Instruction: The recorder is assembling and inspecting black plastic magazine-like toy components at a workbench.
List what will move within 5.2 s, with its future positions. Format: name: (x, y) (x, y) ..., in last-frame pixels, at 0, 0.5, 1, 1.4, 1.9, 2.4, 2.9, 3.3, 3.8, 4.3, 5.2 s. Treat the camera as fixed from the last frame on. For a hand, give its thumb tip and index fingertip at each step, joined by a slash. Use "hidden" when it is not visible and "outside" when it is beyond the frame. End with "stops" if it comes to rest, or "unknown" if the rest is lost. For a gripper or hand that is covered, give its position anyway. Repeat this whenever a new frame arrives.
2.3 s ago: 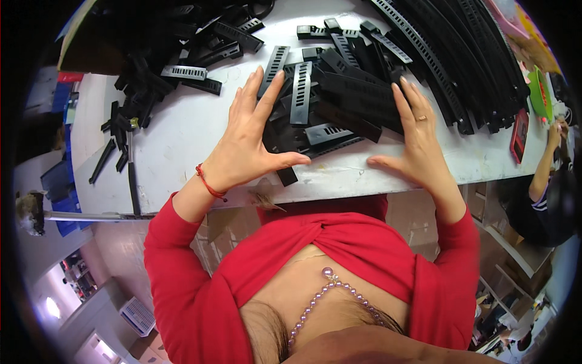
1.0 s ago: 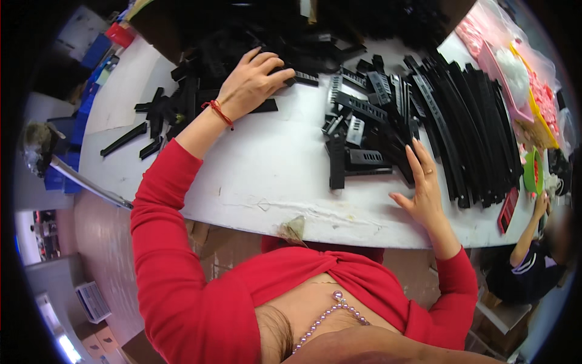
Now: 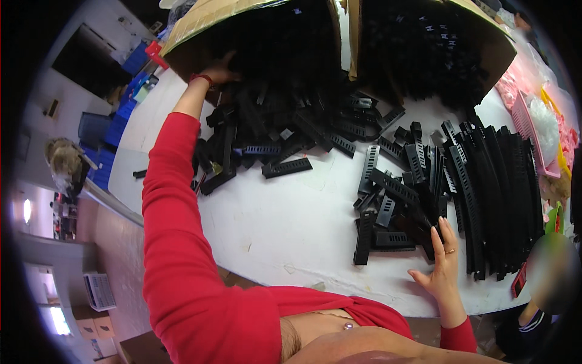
handful of black plastic magazines: hidden hidden hidden (244, 128) (309, 227) hidden hidden hidden hidden hidden hidden
black slotted plastic magazine: hidden hidden hidden hidden (331, 236) (324, 222) (325, 214) (404, 207) hidden hidden hidden
black slotted plastic magazine: hidden hidden hidden hidden (294, 205) (291, 210) (287, 209) (289, 213) (288, 226) hidden hidden
left hand: (239, 73)/(235, 47) (245, 64)/(236, 56) (238, 49)/(229, 53) (234, 107)/(247, 92) (315, 212)/(299, 188) (283, 227)/(277, 201) (277, 218)/(273, 203) (282, 222)/(278, 209) (293, 233)/(278, 208) (242, 237)/(254, 227) (249, 242)/(263, 228)
right hand: (407, 269)/(431, 226) (407, 267)/(431, 226) (408, 268)/(433, 226) (409, 259)/(434, 219) (351, 275)/(341, 262) (339, 228)/(338, 220) (336, 217)/(339, 210) (418, 204)/(416, 192) (319, 226)/(295, 215) (277, 142)/(270, 132) (289, 168)/(283, 161)

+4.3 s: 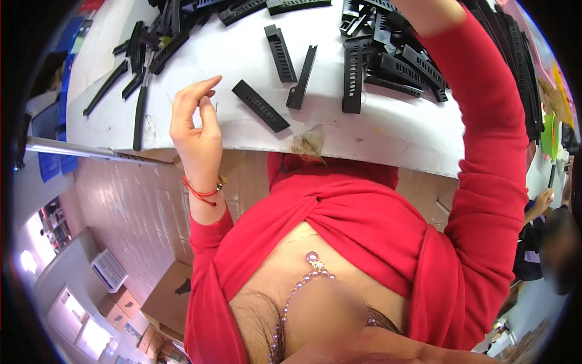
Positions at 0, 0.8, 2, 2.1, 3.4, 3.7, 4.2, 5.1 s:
black slotted plastic magazine: (261, 106) (261, 106) (261, 106) (261, 106) (303, 80) (321, 66) hidden hidden
left hand: (204, 99)/(217, 79) (214, 104)/(228, 79) (219, 98)/(231, 70) (218, 98)/(230, 70) (268, 90)/(280, 71) (279, 83)/(294, 63) unknown
right hand: outside outside (381, 74)/(357, 64) (363, 85)/(335, 81) (347, 108)/(342, 81) (396, 100)/(402, 80) (410, 143)/(414, 133) (428, 157)/(434, 145)

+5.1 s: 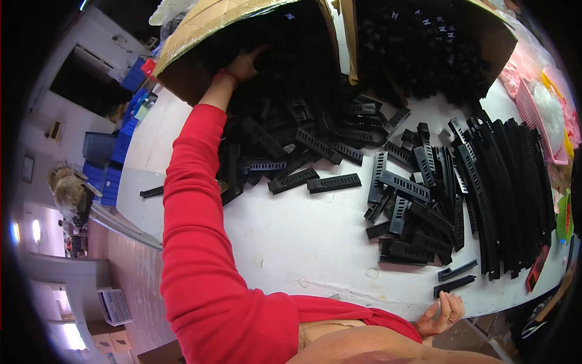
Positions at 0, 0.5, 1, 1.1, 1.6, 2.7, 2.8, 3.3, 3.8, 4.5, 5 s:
handful of black plastic magazines: hidden (226, 63) (286, 249) (310, 255) (323, 257) hidden hidden hidden hidden hidden hidden
black slotted plastic magazine: hidden hidden hidden (318, 264) (331, 275) (420, 236) hidden hidden hidden hidden hidden
black slotted plastic magazine: hidden hidden hidden (316, 242) (325, 237) (325, 237) (328, 238) hidden hidden hidden hidden
black slotted plastic magazine: (334, 183) (334, 183) (334, 183) (334, 183) (334, 183) (334, 183) (334, 183) (334, 183) (334, 183) (334, 183) (318, 220)
left hand: (253, 71)/(267, 43) (227, 56)/(218, 41) (292, 224)/(289, 215) (297, 233)/(309, 225) (284, 248)/(296, 236) (301, 239)/(310, 224) (307, 238)/(320, 226) (296, 235)/(285, 210) (298, 263)/(289, 238) (304, 223)/(307, 202) (292, 231)/(295, 223)
right hand: (435, 303)/(441, 293) (437, 302)/(440, 293) (434, 290)/(438, 282) (435, 288)/(439, 279) (360, 298)/(364, 292) (420, 233)/(420, 219) (388, 252)/(389, 240) (321, 148)/(319, 133) (320, 248)/(296, 235) (318, 180)/(312, 162) (315, 214)/(329, 209)

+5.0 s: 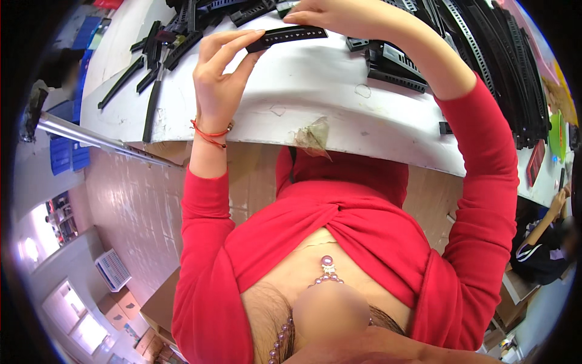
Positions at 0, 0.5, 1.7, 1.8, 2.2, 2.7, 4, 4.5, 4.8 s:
black slotted plastic magazine: (289, 36) outside (268, 10) hidden hidden hidden hidden hidden hidden
black slotted plastic magazine: hidden (274, 23) (266, 47) (277, 27) (277, 32) (277, 32) hidden hidden hidden
handful of black plastic magazines: hidden hidden hidden hidden hidden outside (277, 72) hidden hidden
black slotted plastic magazine: hidden hidden hidden hidden hidden hidden (315, 100) (338, 60) hidden
left hand: (259, 52)/(262, 33) (230, 43)/(209, 18) outside outside outside outside (297, 116)/(296, 99) (287, 95)/(281, 74) (280, 95)/(272, 73)
right hand: (285, 19)/(302, 26) outside (300, 92)/(277, 67) (290, 86)/(268, 56) (299, 113)/(270, 95) (350, 115)/(327, 86) (342, 105)/(350, 72) (337, 84)/(341, 51) outside

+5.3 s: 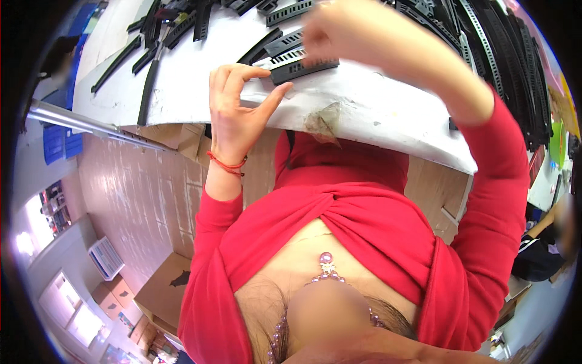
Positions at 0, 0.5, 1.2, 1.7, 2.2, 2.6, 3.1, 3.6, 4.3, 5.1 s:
black slotted plastic magazine: (305, 68) (317, 57) hidden hidden hidden hidden hidden hidden hidden hidden
black slotted plastic magazine: (285, 58) (285, 58) (293, 47) (286, 46) (328, 79) hidden hidden hidden hidden hidden
black slotted plastic magazine: (288, 41) (288, 41) (288, 41) (288, 41) (288, 41) (300, 27) (382, 33) (458, 40) hidden hidden
black slotted plastic magazine: (291, 12) (291, 12) (291, 12) (291, 12) (291, 12) (291, 12) (291, 12) (291, 12) (306, 2) (338, 29)
left hand: (276, 81)/(266, 71) (253, 67)/(256, 59) (264, 69)/(257, 47) (254, 71)/(251, 50) (286, 95)/(284, 68) (282, 47)/(274, 29) (252, 77)/(243, 57) (257, 68)/(249, 48) (294, 13)/outside (316, 32)/(335, 7)
right hand: (314, 47)/(314, 33) (341, 62)/(340, 45) outside (308, 49)/(304, 27) (345, 81)/(335, 66) (458, 36)/(456, 10) (395, 46)/(379, 19) (444, 50)/(443, 17) (470, 53)/(466, 25) (349, 44)/(336, 35)

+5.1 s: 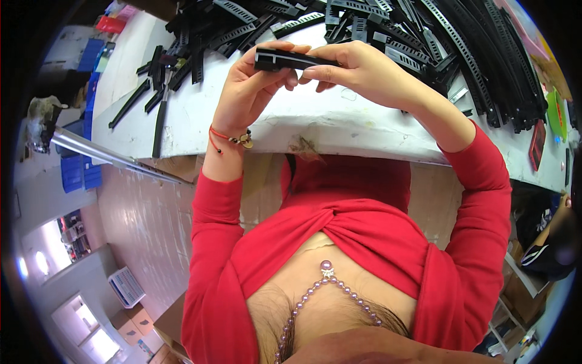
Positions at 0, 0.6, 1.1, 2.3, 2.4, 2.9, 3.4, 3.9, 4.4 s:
handful of black plastic magazines: hidden hidden hidden hidden hidden hidden hidden outside (290, 58)
left hand: (279, 67)/(290, 41) (234, 112)/(234, 94) (240, 108)/(239, 92) (242, 106)/(243, 95) (239, 107)/(240, 95) outside outside outside (281, 84)/(290, 38)
right hand: (307, 70)/(300, 64) outside outside outside outside (347, 23)/(321, 10) (425, 87)/(417, 65) (430, 89)/(429, 72) (437, 84)/(430, 68)

